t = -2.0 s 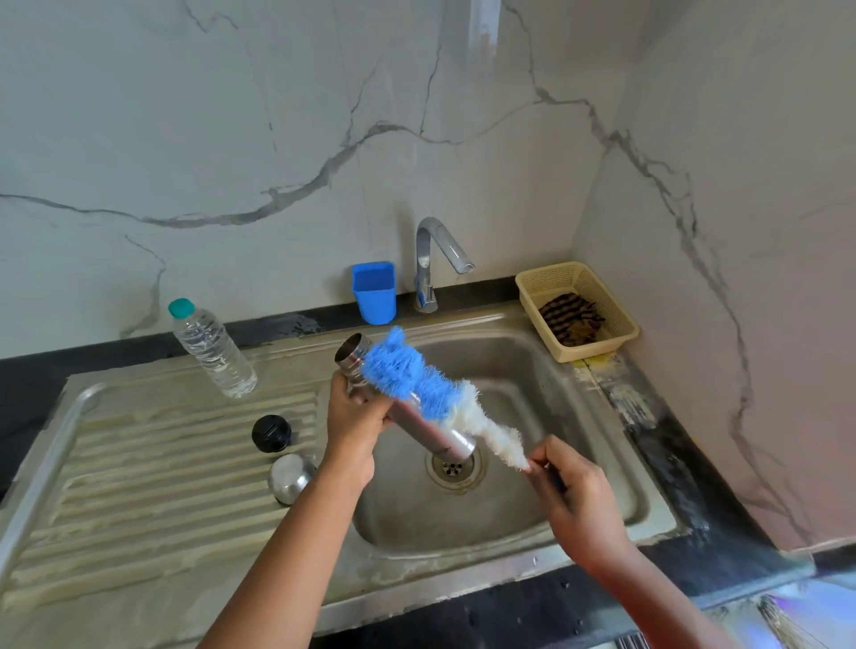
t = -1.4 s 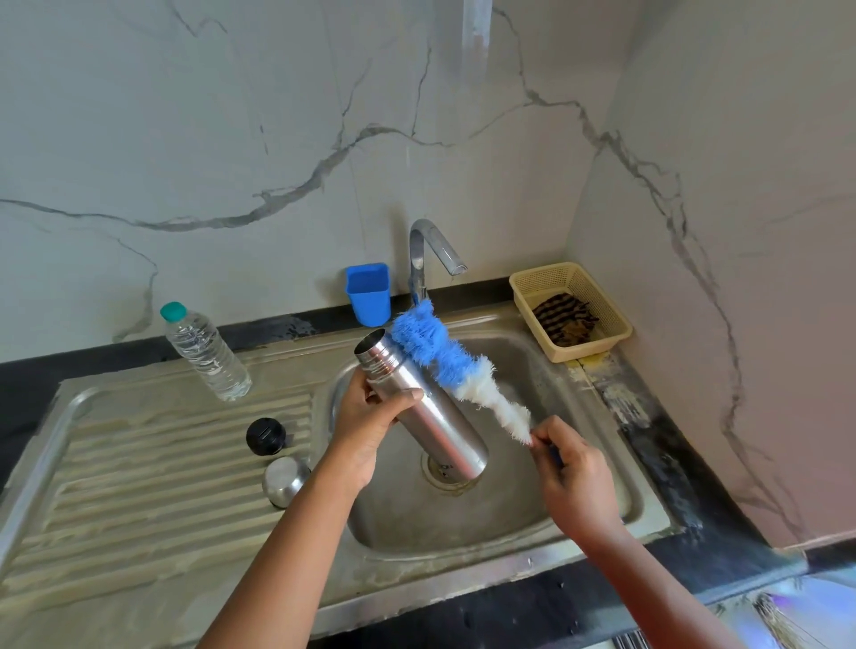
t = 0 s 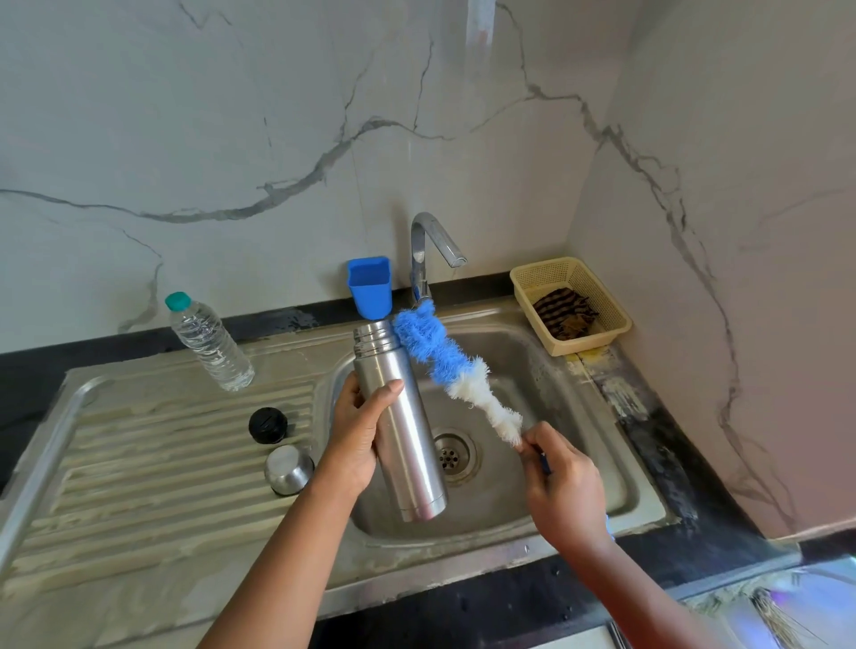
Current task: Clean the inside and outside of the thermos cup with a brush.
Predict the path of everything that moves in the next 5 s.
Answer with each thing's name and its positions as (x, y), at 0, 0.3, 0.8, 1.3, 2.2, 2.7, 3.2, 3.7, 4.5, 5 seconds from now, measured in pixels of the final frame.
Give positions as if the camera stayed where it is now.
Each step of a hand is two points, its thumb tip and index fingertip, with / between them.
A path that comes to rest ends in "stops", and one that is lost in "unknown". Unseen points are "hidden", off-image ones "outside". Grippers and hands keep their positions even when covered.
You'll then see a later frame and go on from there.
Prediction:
stainless steel thermos: (400, 422) (392, 418) (396, 421) (391, 416) (394, 428) (392, 431) (390, 430) (391, 438) (373, 443) (372, 435)
blue and white bottle brush: (471, 385) (462, 388) (454, 384) (460, 382) (458, 391) (461, 391) (468, 389) (458, 397) (450, 394) (463, 390)
left hand: (402, 387)/(390, 368) (386, 381)/(376, 366) (373, 362)/(387, 368) (383, 384)/(382, 371) (401, 402)/(381, 381) (409, 405)/(399, 389) (386, 413)/(388, 385) (411, 419)/(380, 391) (383, 423)/(402, 406) (385, 412)/(382, 388)
right hand: (527, 445)/(532, 458) (522, 449)/(527, 461) (512, 445)/(517, 456) (514, 445)/(518, 455) (516, 449)/(519, 461) (514, 453)/(520, 464) (525, 453)/(530, 465) (518, 456)/(523, 469) (508, 455)/(513, 466) (515, 434)/(519, 445)

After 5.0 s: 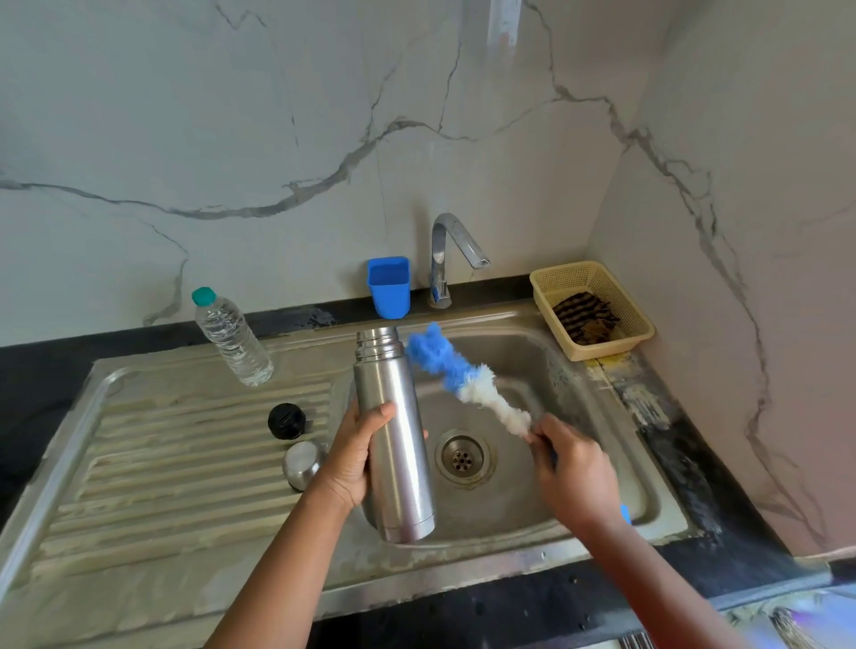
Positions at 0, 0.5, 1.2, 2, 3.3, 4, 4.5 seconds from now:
stainless steel thermos: (393, 435) (410, 401) (396, 407) (400, 412) (394, 359) (395, 361) (425, 386)
blue and white bottle brush: (484, 392) (443, 280) (422, 272) (448, 298) (455, 410) (491, 395) (478, 403)
left hand: (408, 412)/(403, 388) (422, 409)/(387, 368) (388, 399)/(347, 377) (393, 393)/(347, 368) (349, 371)/(343, 387) (350, 372)/(358, 387) (412, 414)/(376, 379)
right hand: (536, 439)/(541, 449) (484, 299)/(473, 283) (456, 289)/(448, 279) (483, 344)/(469, 310) (510, 459)/(499, 448) (542, 453)/(532, 432) (535, 448)/(523, 432)

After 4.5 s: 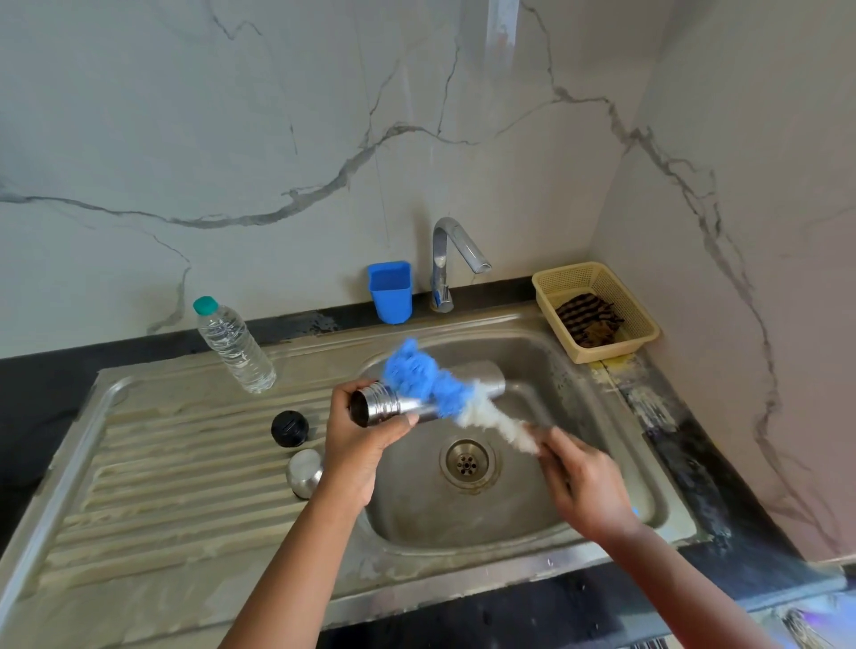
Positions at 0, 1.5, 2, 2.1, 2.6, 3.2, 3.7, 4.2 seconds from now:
stainless steel thermos: (428, 393) (416, 403) (400, 379) (399, 376) (397, 361) (399, 356) (422, 359) (426, 362)
blue and white bottle brush: (481, 409) (487, 398) (508, 383) (473, 412) (493, 405) (506, 418) (486, 438) (499, 425)
left hand: (415, 422)/(378, 387) (407, 445)/(391, 399) (378, 409)/(344, 396) (372, 402)/(342, 398) (350, 385)/(362, 388) (348, 385)/(367, 393) (370, 386)/(386, 394) (373, 388)/(383, 397)
right hand: (540, 455)/(528, 438) (537, 432)/(528, 428) (557, 438)/(549, 427) (537, 459)/(521, 441) (552, 450)/(537, 427) (569, 461)/(554, 443) (542, 474)/(532, 456) (557, 461)/(544, 439)

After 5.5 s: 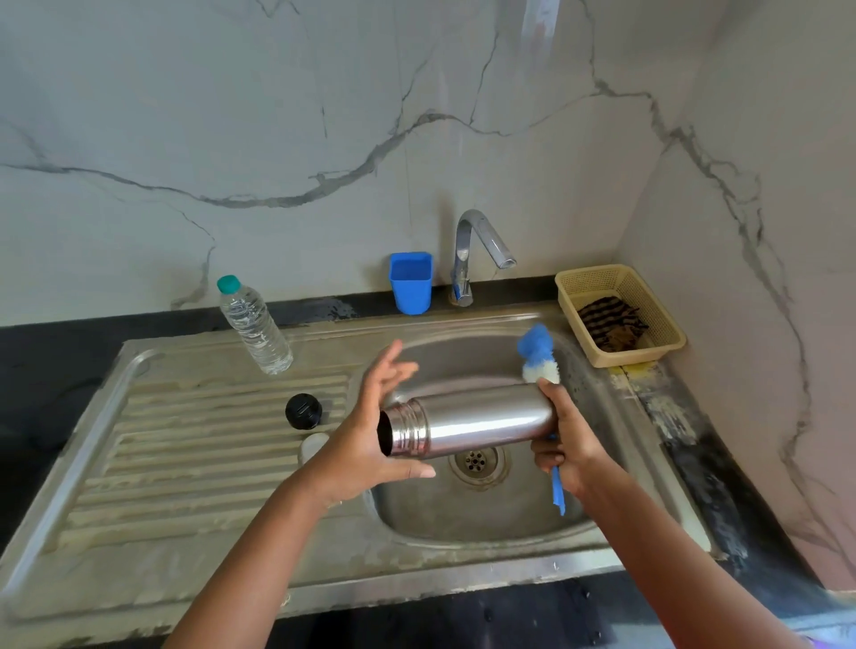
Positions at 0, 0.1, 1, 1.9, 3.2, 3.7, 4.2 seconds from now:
stainless steel thermos: (469, 420) (470, 416) (436, 383) (428, 353) (462, 400) (476, 427) (454, 427)
blue and white bottle brush: (543, 381) (562, 376) (466, 434) (472, 443) (551, 391) (547, 410) (528, 383)
left hand: (435, 474)/(407, 351) (427, 435)/(378, 357) (384, 404)/(375, 389) (356, 385)/(359, 399) (435, 445)/(423, 408) (431, 475)/(433, 441) (409, 466)/(388, 422)
right hand: (535, 384)/(536, 413) (543, 385)/(546, 403) (521, 475)/(511, 457) (516, 483)/(512, 449) (591, 433)/(590, 423) (542, 397)/(542, 420) (512, 396)/(523, 417)

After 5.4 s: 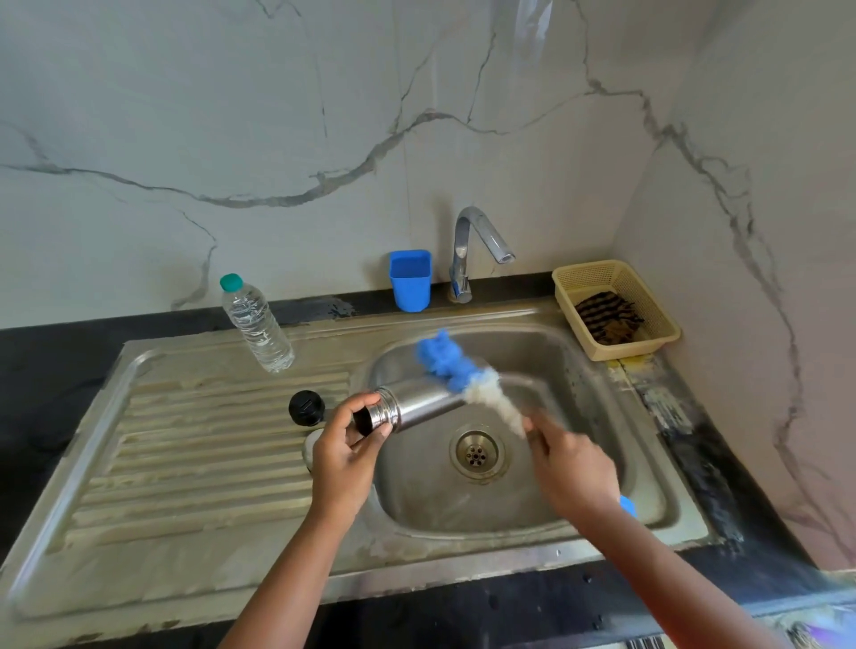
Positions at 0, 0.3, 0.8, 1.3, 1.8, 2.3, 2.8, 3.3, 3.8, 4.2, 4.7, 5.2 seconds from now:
stainless steel thermos: (416, 403) (440, 409) (439, 404) (419, 374) (428, 378) (411, 357) (455, 372) (458, 424) (430, 408) (468, 407) (503, 401) (438, 387)
blue and white bottle brush: (488, 392) (516, 390) (527, 394) (530, 383) (541, 388) (510, 437) (472, 451) (499, 405) (525, 416) (531, 365) (545, 347) (518, 388)
left hand: (386, 427)/(379, 398) (399, 437)/(405, 408) (399, 434)/(401, 407) (360, 420)/(352, 408) (367, 418)/(366, 412) (344, 417)/(349, 417) (380, 425)/(377, 409) (421, 439)/(431, 411) (355, 422)/(355, 394) (392, 434)/(387, 413) (515, 434)/(491, 373) (463, 411)/(436, 362)
right hand: (530, 423)/(522, 406) (552, 402)/(546, 405) (559, 399)/(555, 404) (543, 443)/(553, 401) (575, 450)/(571, 409) (574, 480)/(552, 434) (540, 475)/(512, 437) (555, 433)/(536, 407) (526, 419)/(522, 413) (528, 385)/(529, 401) (489, 420)/(519, 388) (569, 426)/(557, 401)

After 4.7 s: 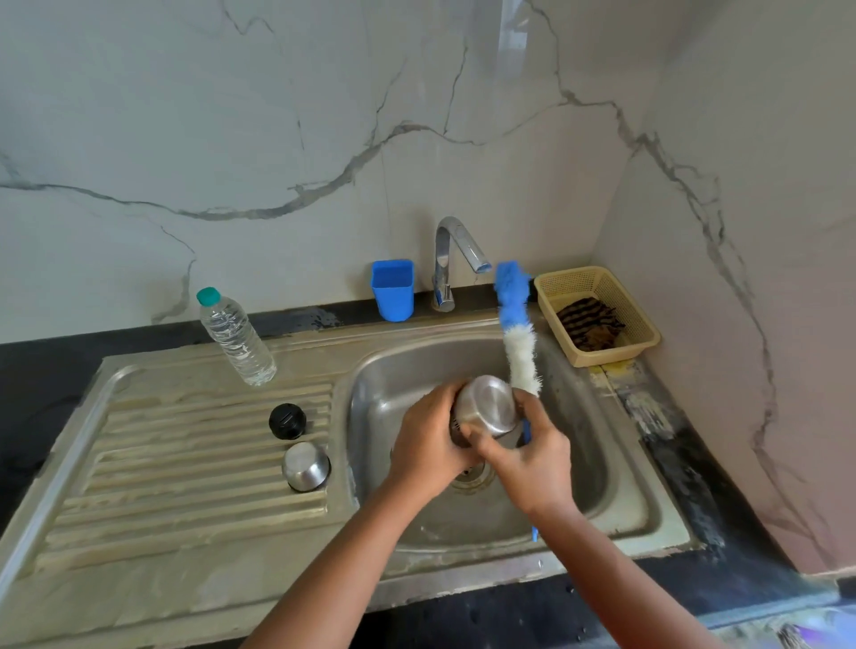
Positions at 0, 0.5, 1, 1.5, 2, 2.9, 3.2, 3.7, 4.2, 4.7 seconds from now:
stainless steel thermos: (481, 411) (418, 397) (416, 396) (414, 401) (414, 411) (373, 394) (371, 394) (364, 394) (361, 399) (329, 393)
blue and white bottle brush: (522, 356) (496, 397) (502, 410) (500, 415) (508, 437) (486, 426) (488, 412) (478, 427) (489, 397) (486, 434)
left hand: (495, 443)/(471, 383) (444, 421)/(416, 372) (440, 416)/(412, 364) (439, 421)/(414, 371) (440, 432)/(413, 379) (363, 382)/(340, 374) (339, 385)/(328, 389) (317, 388)/(328, 396) (318, 396)/(319, 397) (286, 398)/(280, 402)
right hand: (466, 430)/(497, 397) (547, 435)/(535, 410) (552, 447)/(542, 420) (547, 454)/(539, 423) (559, 476)/(546, 443) (524, 482)/(520, 452) (514, 468)/(514, 437) (516, 473)/(514, 437) (528, 450)/(522, 427) (520, 481)/(512, 481)

